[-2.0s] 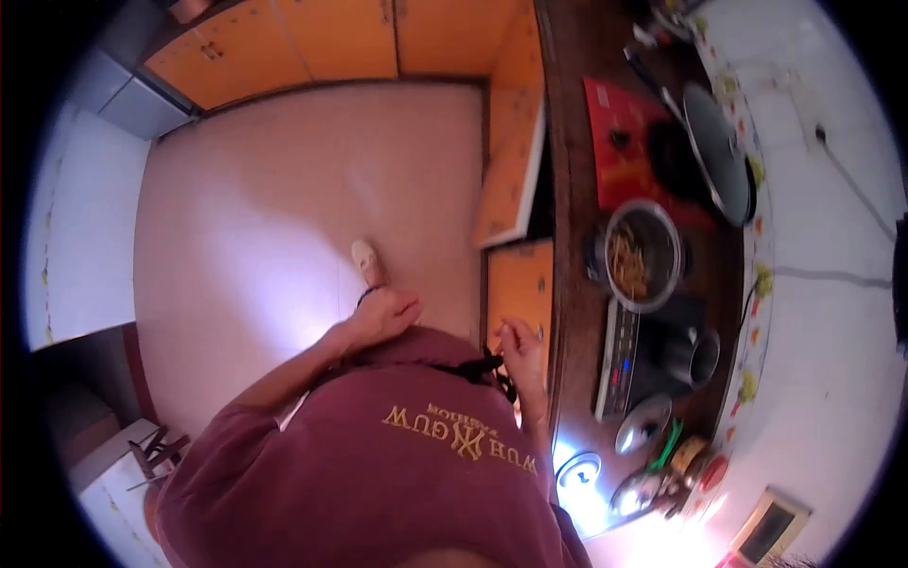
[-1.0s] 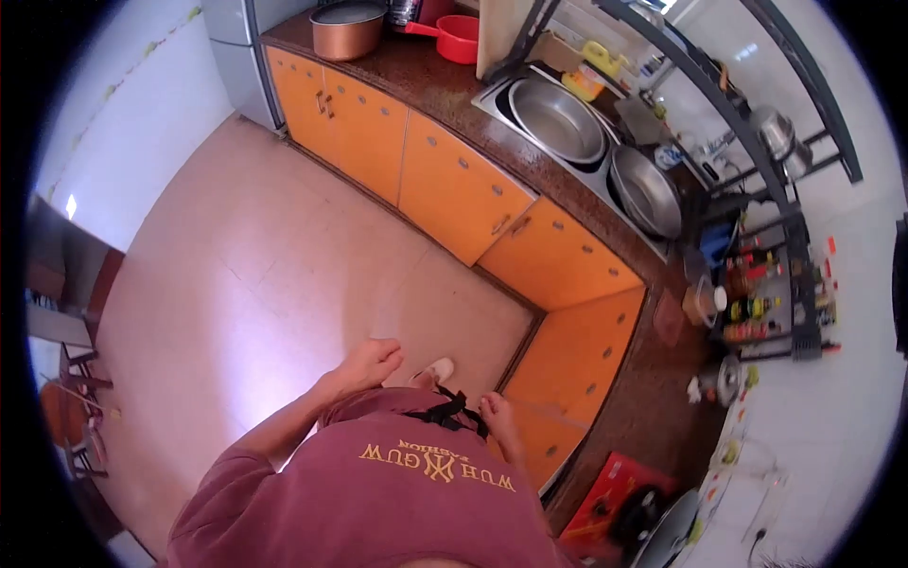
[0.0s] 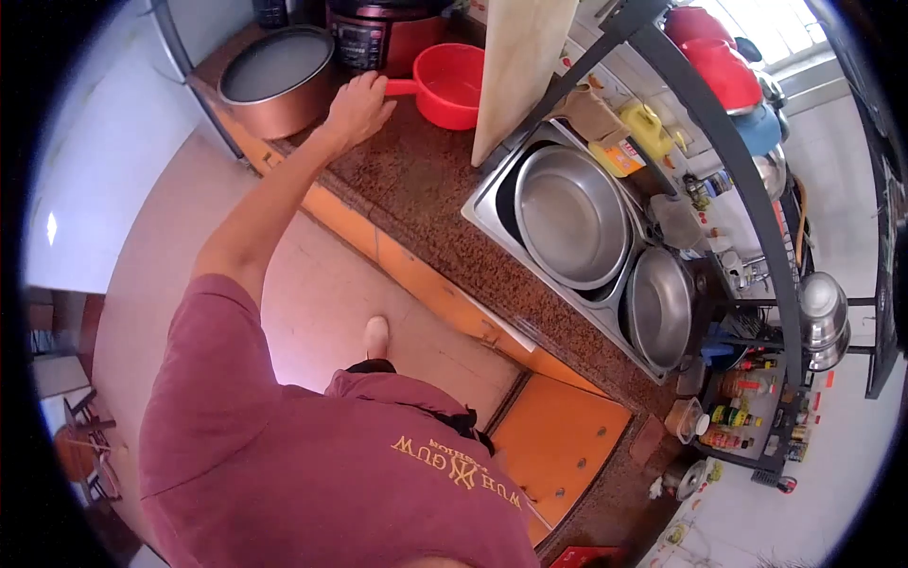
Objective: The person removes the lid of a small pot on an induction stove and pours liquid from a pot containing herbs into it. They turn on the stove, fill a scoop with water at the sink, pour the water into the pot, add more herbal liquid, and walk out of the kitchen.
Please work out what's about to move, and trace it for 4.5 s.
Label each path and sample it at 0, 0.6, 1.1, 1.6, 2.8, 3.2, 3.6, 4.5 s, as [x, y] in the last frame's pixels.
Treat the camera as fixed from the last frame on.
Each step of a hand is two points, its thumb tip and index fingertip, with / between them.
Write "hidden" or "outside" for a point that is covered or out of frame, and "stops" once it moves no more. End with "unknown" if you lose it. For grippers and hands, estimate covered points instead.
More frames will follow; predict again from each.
red plastic water scoop: [448, 84] [425, 111] [398, 205] [578, 239] [627, 211] [632, 226] [624, 244] [636, 246]
left hand: [389, 104]/[382, 84] [382, 149]/[377, 153] [331, 276]/[338, 261] [539, 293]/[536, 286] [637, 264]/[630, 266] [635, 268]/[630, 273] [628, 282]/[623, 288] [632, 280]/[628, 287]
right hand: [485, 441]/[484, 442] [475, 423]/[474, 426] [500, 400]/[499, 409] [651, 296]/[649, 297] [707, 201]/[709, 200] [701, 210]/[704, 213] [703, 210]/[705, 210] [711, 191]/[710, 193]

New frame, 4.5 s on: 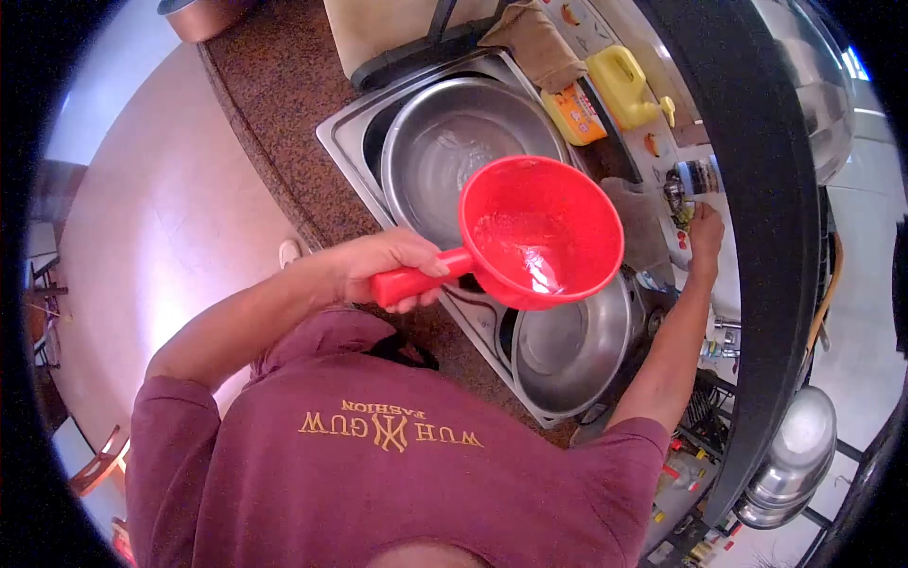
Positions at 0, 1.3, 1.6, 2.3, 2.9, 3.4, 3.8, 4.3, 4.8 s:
red plastic water scoop: [539, 233] [552, 194] [550, 186] [539, 193] [538, 196] [535, 192] [502, 185] [420, 238] [330, 509]
small faucet handle: [690, 213] [686, 215] [686, 216] [685, 215] [684, 214] [690, 215] [686, 218] [684, 237] hidden
left hand: [443, 270]/[446, 281] [487, 256]/[482, 256] [486, 254]/[479, 249] [481, 260]/[475, 255] [481, 262]/[474, 256] [473, 264]/[463, 259] [420, 277]/[418, 268] [277, 316]/[301, 276] [213, 478]/[241, 458]
right hand: [700, 203]/[699, 207] [677, 220]/[681, 228] [676, 219]/[679, 231] [673, 220]/[676, 229] [674, 222]/[677, 229] [695, 213]/[694, 213] [689, 221]/[678, 232] [507, 388]/[504, 388] [312, 493]/[310, 493]

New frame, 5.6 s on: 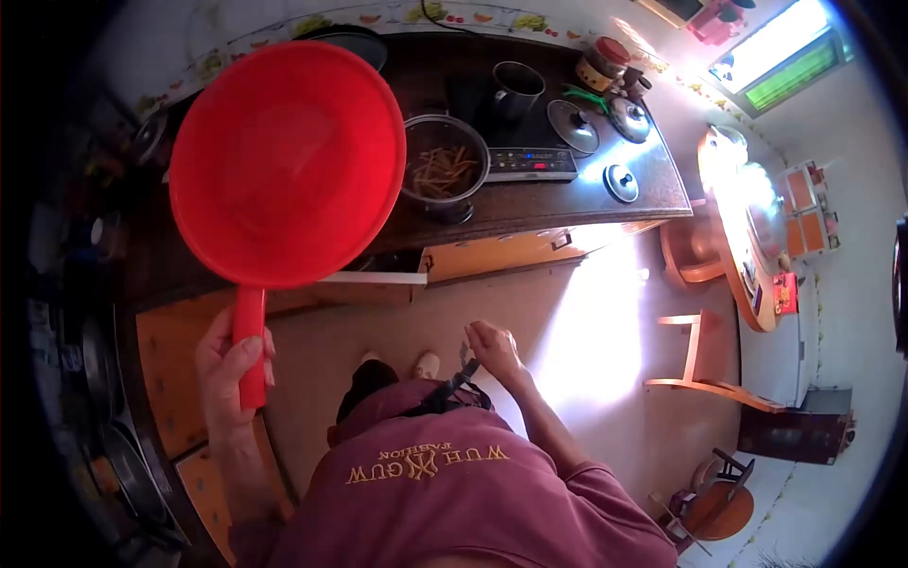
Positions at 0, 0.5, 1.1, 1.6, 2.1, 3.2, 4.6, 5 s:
red plastic water scoop: [288, 165] [437, 45] [515, 19] [535, 31] [533, 34] [535, 30] stops
left hand: [249, 339]/[254, 301] [381, 125]/[379, 118] [511, 58]/[492, 58] [539, 65]/[520, 63] [535, 71]/[517, 66] stops
right hand: [469, 328]/[474, 332] [520, 285]/[522, 292] [591, 195]/[595, 207] stops

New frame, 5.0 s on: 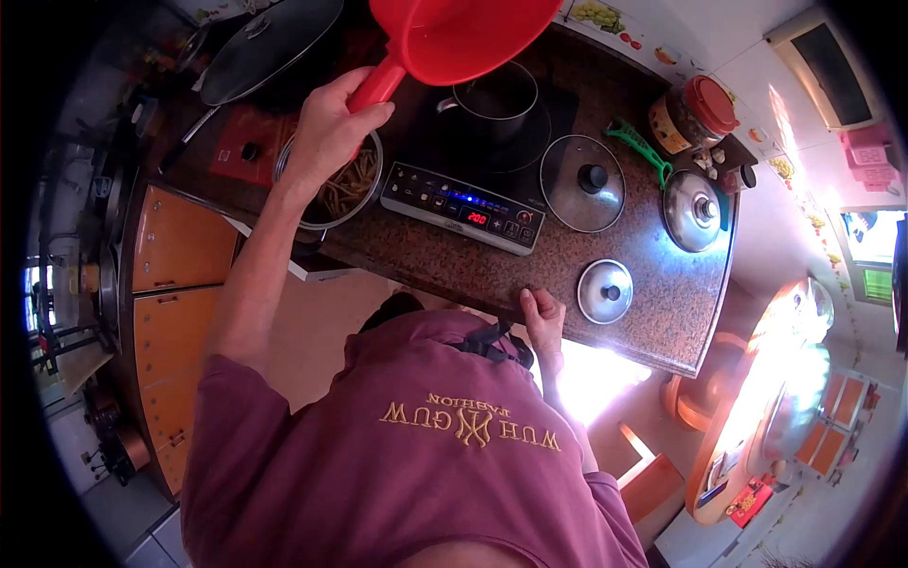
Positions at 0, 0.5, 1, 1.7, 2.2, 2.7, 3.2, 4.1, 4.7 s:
red plastic water scoop: [465, 20] [93, 133] [132, 192] [177, 162] stops
two-handled steel pot of herbs: [335, 176] [335, 176] [335, 176] [335, 176] [335, 176] [331, 172] [331, 171] [323, 166] [318, 134]
left hand: [390, 104]/[384, 78] [118, 174]/[136, 144] [140, 219]/[145, 217] [167, 197]/[184, 190] [270, 214]/[295, 229] [287, 201]/[291, 222] [297, 211]/[294, 219] [285, 210]/[277, 221] [267, 184]/[264, 186]
right hand: [524, 294]/[526, 305] [518, 287]/[517, 304] [518, 282]/[518, 300] [486, 304]/[483, 319] [509, 300]/[506, 318] [540, 304]/[537, 315] [539, 293]/[536, 308] [540, 284]/[534, 299] [545, 288]/[540, 299]

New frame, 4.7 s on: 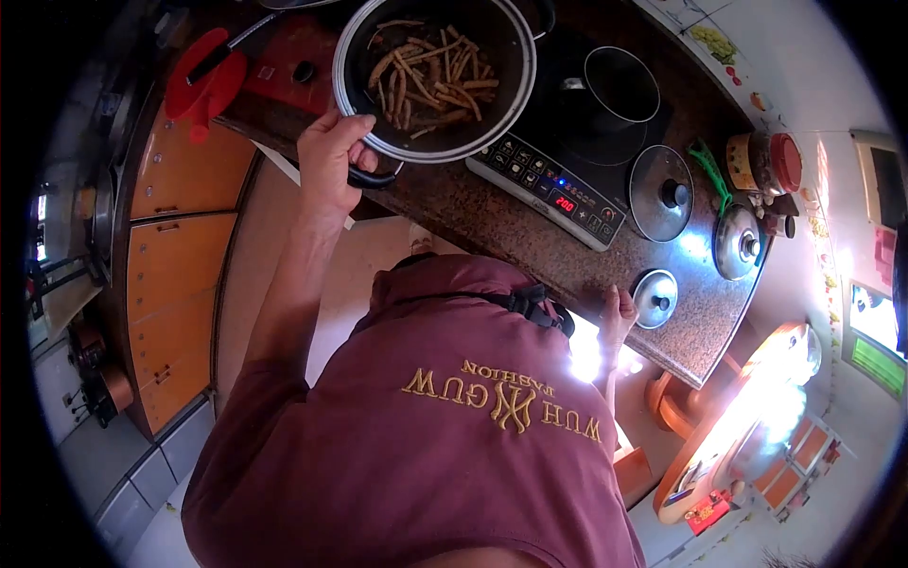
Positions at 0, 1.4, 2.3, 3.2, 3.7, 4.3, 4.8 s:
two-handled steel pot of herbs: [434, 71] outside outside [630, 7] [630, 3] outside outside
left hand: [366, 117]/[361, 118] outside outside [602, 2]/[598, 12] outside/[606, 5] outside/[607, 5] outside/[613, 6]
right hand: [613, 287]/[604, 296] [619, 286]/[608, 298] [679, 197]/[702, 189] [616, 257]/[612, 272] [613, 253]/[608, 267] stops

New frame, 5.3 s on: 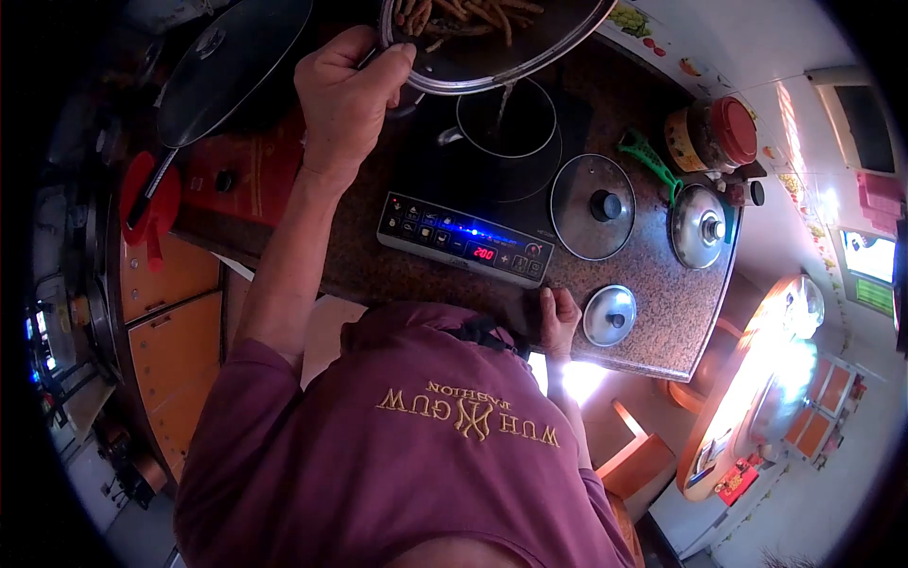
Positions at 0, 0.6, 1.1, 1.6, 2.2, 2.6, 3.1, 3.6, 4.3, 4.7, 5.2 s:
two-handled steel pot of herbs: [495, 9] [498, 6] [503, 6] [505, 2] outside outside outside outside outside outside outside
left hand: [410, 49]/[408, 66] [409, 45]/[409, 63] [412, 41]/[412, 59] [409, 38]/[410, 57] [405, 32]/[404, 54] [402, 33]/[401, 51] [400, 28]/[400, 48] [403, 23]/[403, 46] [403, 17]/[405, 36] [405, 12]/[406, 38] [400, 9]/[403, 28]

